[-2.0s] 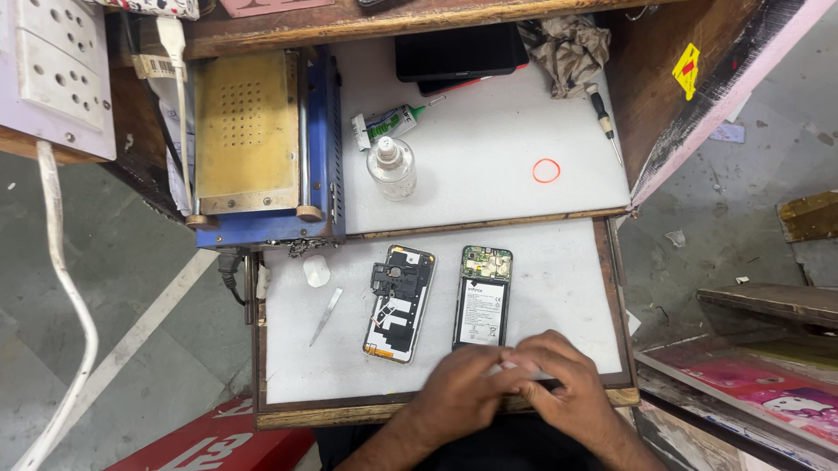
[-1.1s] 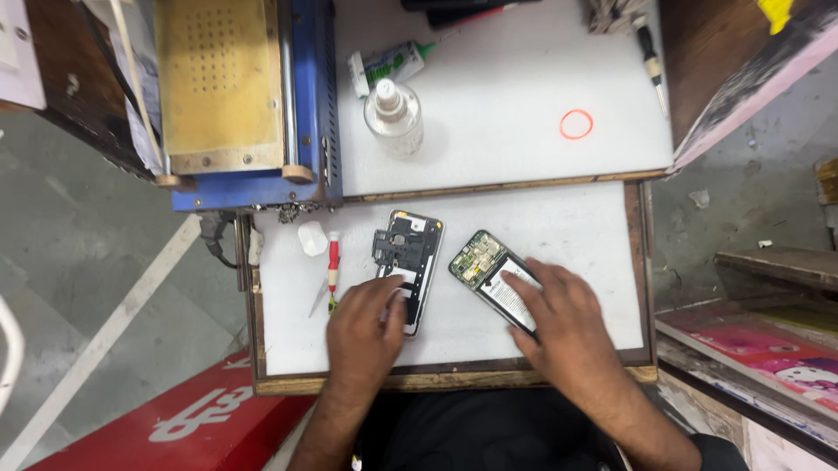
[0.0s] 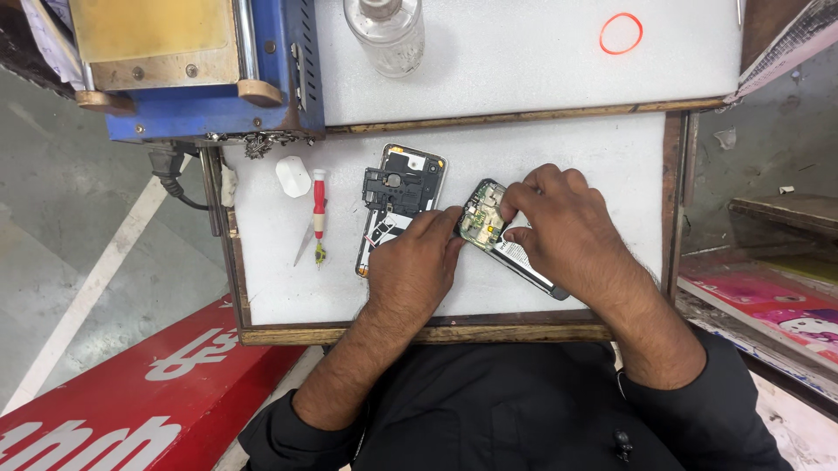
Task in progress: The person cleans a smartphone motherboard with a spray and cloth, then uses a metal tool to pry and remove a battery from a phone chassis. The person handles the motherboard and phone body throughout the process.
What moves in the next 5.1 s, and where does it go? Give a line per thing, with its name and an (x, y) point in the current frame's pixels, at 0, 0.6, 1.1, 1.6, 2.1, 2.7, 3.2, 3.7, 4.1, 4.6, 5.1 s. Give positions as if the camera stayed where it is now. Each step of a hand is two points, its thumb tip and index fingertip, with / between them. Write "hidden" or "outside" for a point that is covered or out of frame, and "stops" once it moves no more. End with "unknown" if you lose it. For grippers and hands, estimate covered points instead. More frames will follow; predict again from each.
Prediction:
green phone motherboard: (483, 216) (486, 207) (490, 206) (498, 208) (513, 208) (511, 235) (502, 286) (507, 290) (514, 295) (527, 251) (572, 279)
phone chassis with battery: (516, 246) (520, 238) (522, 236) (529, 238) (527, 241) (542, 220) stops
clear spray bottle: (388, 33) (388, 33) (388, 33) (388, 33) (388, 33) (388, 33) (388, 33) (388, 33) (388, 33) (388, 33) (466, 354)
left hand: (464, 244)/(456, 209) (489, 249)/(458, 203) (487, 236)/(463, 201) (481, 211)/(469, 202) (498, 228)/(503, 195) (494, 235)/(500, 226) (487, 326)/(476, 256) (496, 324)/(488, 247) (489, 301)/(507, 253) (434, 60)/outside (450, 360)/(478, 253)
right hand: (510, 241)/(509, 218) (513, 243)/(511, 222) (520, 244)/(518, 238) (523, 246)/(520, 241) (523, 217)/(531, 200) (552, 242)/(568, 205) (539, 307)/(530, 284) (528, 325)/(530, 265) (553, 257)/(482, 255) (571, 218)/(514, 198) (649, 269)/(575, 219)

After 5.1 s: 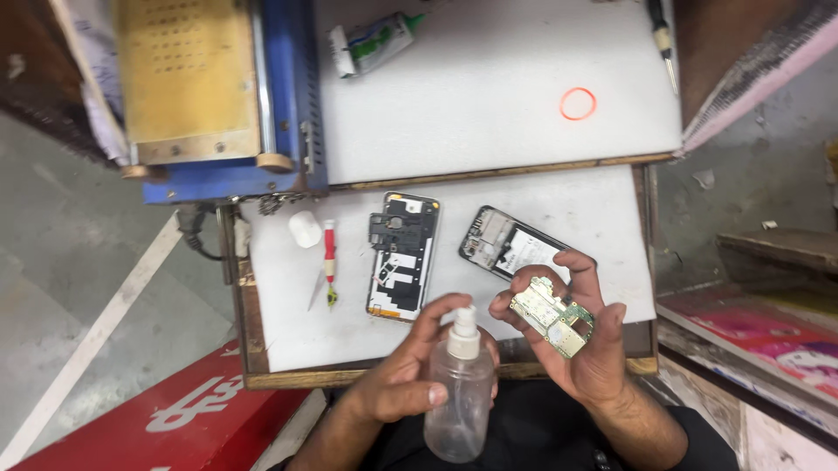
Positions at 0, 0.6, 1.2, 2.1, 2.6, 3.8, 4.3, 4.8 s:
green phone motherboard: (554, 317) (543, 315) (543, 315) (571, 312) (570, 316) (582, 303) stops
clear spray bottle: (460, 390) (496, 373) (502, 374) (400, 91) stops
floral cloth: hidden hidden hidden outside outside (544, 344) (506, 342) (510, 353)
left hand: (444, 396)/(469, 294) (517, 380)/(518, 322) (529, 383)/(530, 337) (511, 113)/(504, 48) outside (565, 378)/(581, 341) (565, 368)/(575, 332) (563, 375)/(578, 342)
right hand: (622, 306)/(555, 261) (618, 307)/(541, 267) (617, 319)/(562, 263) (609, 302)/(570, 260) (628, 301)/(572, 269) (669, 306)/(608, 262) (671, 305)/(609, 259) (675, 302)/(612, 256)

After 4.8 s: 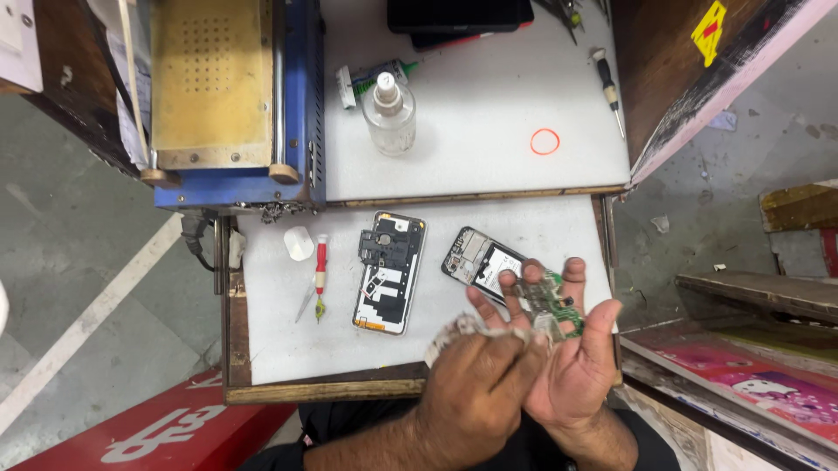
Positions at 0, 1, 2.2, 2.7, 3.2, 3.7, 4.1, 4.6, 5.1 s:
green phone motherboard: (547, 305) (543, 321) (539, 314) (545, 311) (549, 312) (522, 314) (537, 319) (535, 318) (549, 308)
floral cloth: (482, 335) (497, 309) (489, 330) (492, 330) (535, 347) (471, 336) (441, 350) (442, 327) (428, 317)
left hand: (527, 365)/(539, 332) (503, 350)/(513, 325) (522, 370)/(540, 340) (520, 361)/(536, 335) (515, 364)/(527, 340) (482, 338)/(483, 323) (423, 322)/(422, 334) (499, 356)/(516, 328) (513, 341)/(521, 300)
right hand: (619, 304)/(566, 264) (609, 309)/(554, 279) (614, 305)/(552, 276) (618, 304)/(560, 273) (620, 311)/(571, 275) (550, 304)/(520, 271) (573, 305)/(538, 277) (571, 315)/(538, 280) (586, 311)/(557, 274)

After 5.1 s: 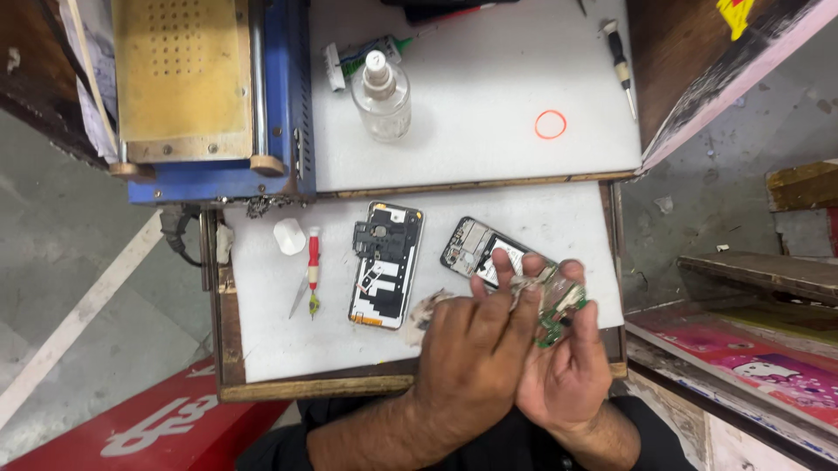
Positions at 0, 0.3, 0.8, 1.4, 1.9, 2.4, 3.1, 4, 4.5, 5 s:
green phone motherboard: (557, 304) (557, 307) (549, 309) (553, 295) (545, 300) (544, 303) (529, 328) (491, 329) (486, 329) (482, 328)
floral cloth: (428, 317) (429, 319) (514, 290) (524, 333) (519, 321) (521, 310) (525, 7) stops
left hand: (519, 340)/(528, 297) (521, 340)/(529, 296) (512, 339)/(524, 294) (526, 369)/(542, 326) (512, 353)/(539, 315) (510, 351)/(537, 308) (512, 318)/(531, 281) (458, 335)/(460, 300) (483, 402)/(480, 380) (474, 155)/(463, 131)
right hand: (596, 307)/(566, 268) (590, 303)/(558, 271) (578, 298)/(542, 269) (593, 278)/(560, 258) (580, 282)/(542, 262) (577, 286)/(538, 266) (578, 292)/(512, 255) (535, 337)/(515, 336) (560, 426)/(539, 402) (489, 322)/(475, 314)

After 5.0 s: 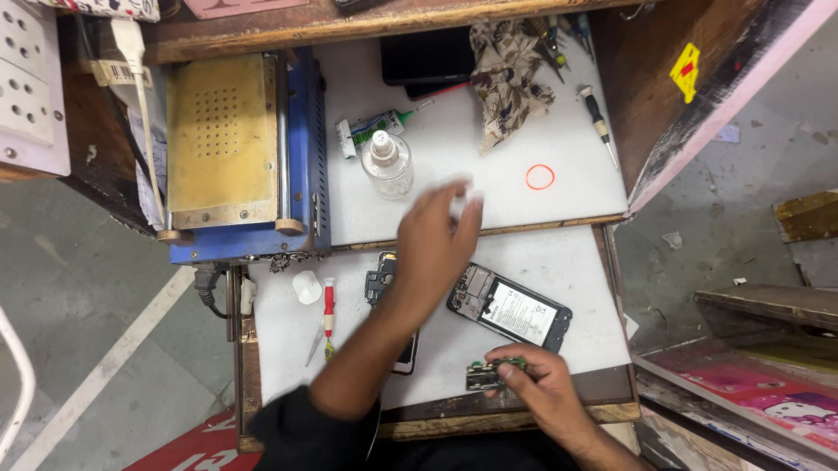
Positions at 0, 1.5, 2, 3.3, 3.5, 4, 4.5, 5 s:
green phone motherboard: (495, 374) (481, 364) (486, 365) (489, 370) (491, 369) (496, 370) (491, 369) (488, 384)
floral cloth: (507, 79) (466, 432) (460, 429) (460, 430) (461, 429) (464, 432) (350, 395) (286, 350)
left hand: (474, 208)/(463, 187) (462, 375)/(466, 359) (472, 378)/(472, 361) (475, 384)/(477, 366) (475, 382)/(476, 364) (475, 386)/(478, 365) (316, 355)/(319, 332) (411, 398)/(399, 348)
right hand: (502, 368)/(487, 359) (482, 377)/(476, 359) (490, 374)/(484, 363) (494, 379)/(489, 370) (496, 378)/(489, 367) (500, 379)/(494, 367) (505, 369)/(493, 356) (525, 375)/(491, 358)

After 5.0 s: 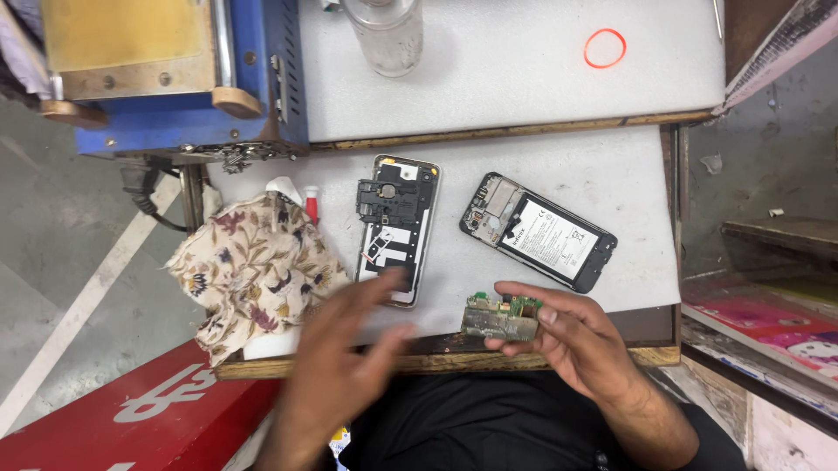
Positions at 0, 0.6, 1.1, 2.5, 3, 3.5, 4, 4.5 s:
green phone motherboard: (501, 318) (493, 329) (383, 250) (453, 270) stops
phone chassis with battery: (538, 232) (538, 232) (534, 231) (546, 241) (533, 261) (523, 293) stops
thin metal pry blade: hidden hidden hidden (315, 228) (364, 264) (428, 311) (471, 293) (473, 292)
left hand: (410, 330)/(397, 274) (480, 360)/(472, 296) (385, 288)/(350, 245) (322, 254)/(304, 234) (323, 235)/(311, 226) (454, 308)/(442, 295) (483, 293)/(469, 290) (488, 293)/(473, 288)
right hand: (544, 308)/(504, 287) (537, 316)/(501, 293) (551, 282)/(576, 222) (550, 256)/(544, 227) (540, 273)/(538, 226) (537, 303)/(529, 244) (536, 308)/(531, 254) (538, 308)/(533, 250)

